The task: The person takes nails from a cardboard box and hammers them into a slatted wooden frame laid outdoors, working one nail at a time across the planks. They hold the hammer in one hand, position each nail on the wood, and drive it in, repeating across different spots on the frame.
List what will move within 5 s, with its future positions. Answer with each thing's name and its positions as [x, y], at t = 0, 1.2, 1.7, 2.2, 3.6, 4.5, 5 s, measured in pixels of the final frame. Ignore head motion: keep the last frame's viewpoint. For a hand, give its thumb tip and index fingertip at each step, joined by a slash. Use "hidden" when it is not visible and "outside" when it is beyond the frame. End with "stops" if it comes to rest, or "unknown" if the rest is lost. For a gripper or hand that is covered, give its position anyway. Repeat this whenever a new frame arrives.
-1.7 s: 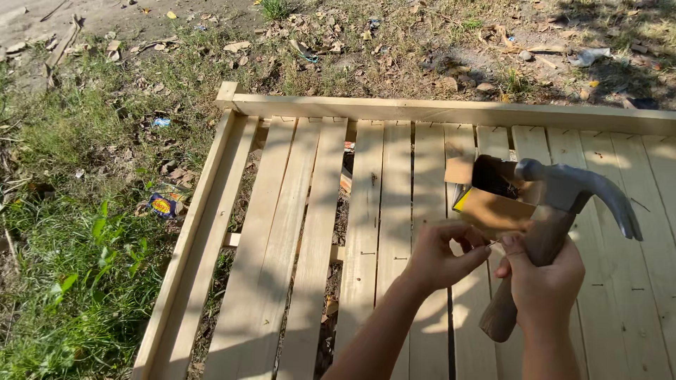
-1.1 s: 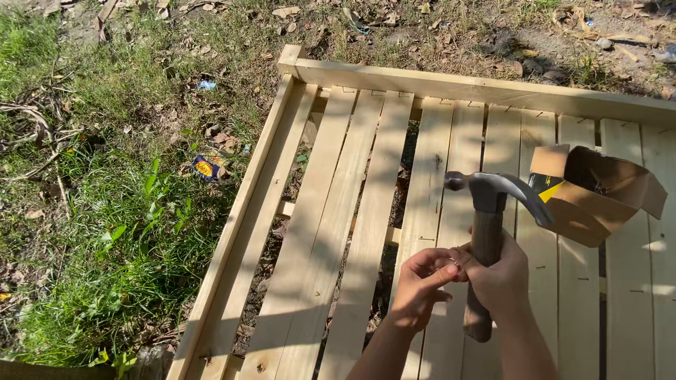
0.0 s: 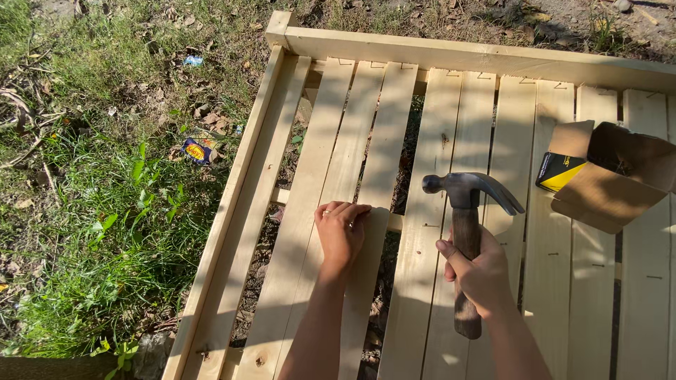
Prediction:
claw hammer with wooden handle: [466, 232] [403, 239] [407, 232] [481, 228] [631, 224] [401, 234] [404, 235]
left hand: [363, 211]/[368, 209] [369, 217]/[353, 189] [323, 211]/[310, 185] [387, 159]/[382, 138] [487, 173]/[480, 155] [329, 203]/[328, 199] [330, 207]/[331, 204]
right hand: [440, 243]/[450, 240] [395, 245]/[408, 236] [399, 241]/[410, 235] [470, 236]/[478, 231] [618, 214]/[597, 220] [394, 232]/[389, 235] [397, 231]/[393, 235]

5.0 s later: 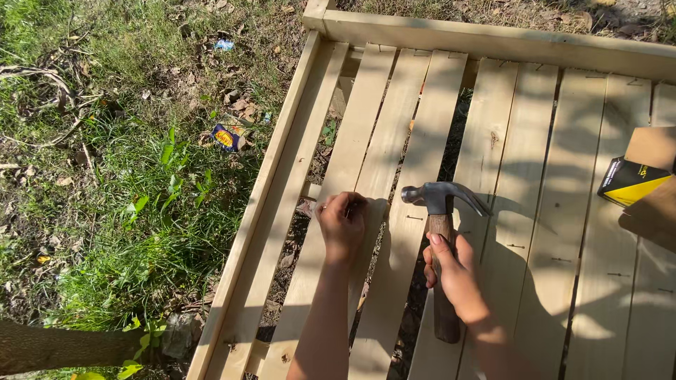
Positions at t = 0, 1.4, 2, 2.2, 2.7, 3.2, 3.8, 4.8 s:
claw hammer with wooden handle: [441, 241] [400, 222] outside outside outside outside [587, 210] [409, 216]
small steel nail: [355, 206] hidden [376, 214] stops
small steel nail: hidden hidden hidden hidden hidden hidden [400, 178] [332, 189]
left hand: [361, 206]/[362, 202] [328, 210]/[309, 187] outside [661, 178]/[673, 180] [672, 175]/[670, 177] outside [399, 181]/[399, 178] [334, 188]/[334, 185]
right hand: [435, 237]/[428, 239] [390, 228]/[406, 217] outside outside outside outside [580, 204]/[564, 214] [399, 214]/[400, 224]

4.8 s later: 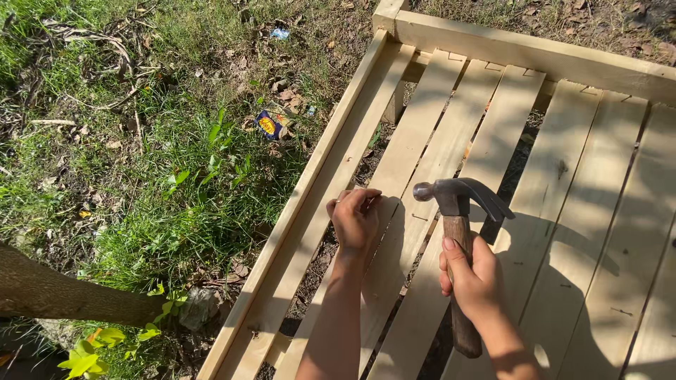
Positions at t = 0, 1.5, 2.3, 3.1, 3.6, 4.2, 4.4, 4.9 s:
claw hammer with wooden handle: [457, 243] [418, 217] [588, 254] outside outside outside [638, 250] [476, 228]
small steel nail: [375, 199] hidden [388, 194] stops
small steel nail: hidden hidden hidden hidden hidden [671, 264] [571, 256] [334, 166]
left hand: [377, 199]/[379, 196] [338, 208]/[325, 184] [440, 210]/[442, 183] outside outside [667, 274]/[653, 261] [574, 261]/[571, 251] [333, 167]/[328, 151]
right hand: [448, 240]/[446, 250] [403, 218]/[418, 206] [571, 257]/[570, 259] outside outside outside [594, 250]/[608, 232] [451, 234]/[458, 229]

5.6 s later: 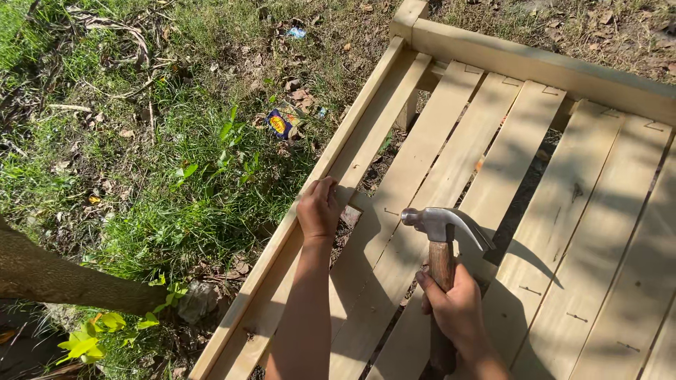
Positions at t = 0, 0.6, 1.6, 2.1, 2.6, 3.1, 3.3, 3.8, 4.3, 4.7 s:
claw hammer with wooden handle: [441, 269] [442, 271] [366, 198] [425, 236] [421, 233] [430, 236] [413, 231] [364, 190] stops
left hand: [331, 185]/[333, 180] [333, 184]/[331, 171] [341, 184]/[323, 165] [350, 219]/[292, 185] [355, 205]/[289, 182] [328, 205]/[300, 180] [338, 211]/[303, 185] [336, 207]/[299, 182] [338, 205]/[300, 178] [340, 199]/[301, 178]
right hand: [420, 274]/[428, 270] [419, 276]/[427, 270] [356, 203]/[374, 205] [413, 229]/[422, 246] [405, 225]/[415, 240] [417, 232]/[422, 247] [398, 228]/[410, 240] [352, 191]/[370, 191] [349, 185]/[365, 187] [347, 191]/[357, 185]

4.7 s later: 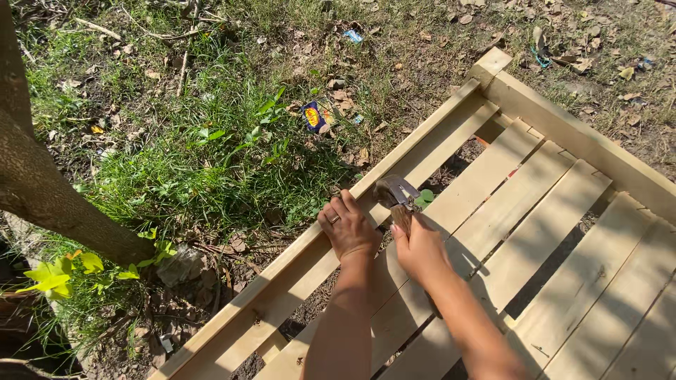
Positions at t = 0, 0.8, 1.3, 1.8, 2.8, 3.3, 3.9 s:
claw hammer with wooden handle: [404, 220] [440, 241] [582, 352] outside hidden hidden outside
left hand: [369, 220]/[340, 189] [376, 231]/[340, 192] [416, 268]/[392, 236] outside/[631, 351] outside outside outside
right hand: [391, 220]/[400, 216] [431, 228]/[430, 237] [556, 320]/[542, 333] outside outside outside outside

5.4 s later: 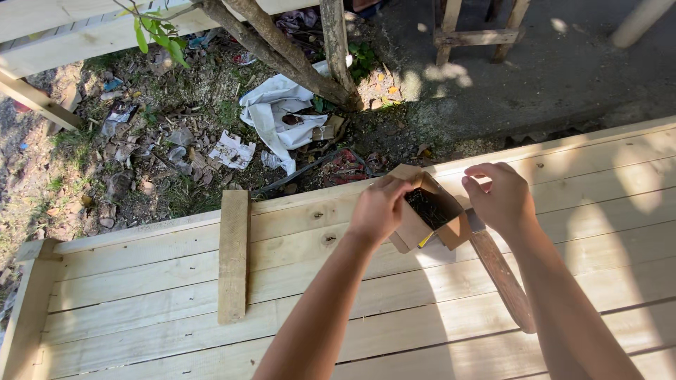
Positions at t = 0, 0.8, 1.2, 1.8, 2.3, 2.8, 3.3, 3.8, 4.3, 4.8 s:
claw hammer with wooden handle: [488, 251] [481, 249] [483, 229] [483, 247] [508, 249] [446, 231] [402, 240] [419, 242] stops
small steel nail: hidden hidden hidden [376, 228] [332, 233] [319, 231] hidden hidden hidden hidden
left hand: [399, 195]/[409, 189] [416, 195]/[419, 193] [436, 204]/[435, 201] [378, 231]/[375, 223] [335, 233]/[335, 231] [320, 231]/[321, 230] [337, 268]/[338, 268] [340, 274]/[341, 271] [342, 278]/[342, 270] [341, 281]/[343, 271]
right hand: [463, 180]/[465, 172] [475, 261]/[488, 240] [463, 215]/[462, 202] [489, 232]/[486, 215] [499, 255]/[511, 259] [430, 257]/[429, 252] [404, 259]/[412, 240] [366, 281]/[366, 252] [368, 281]/[367, 250] [371, 272]/[369, 253]

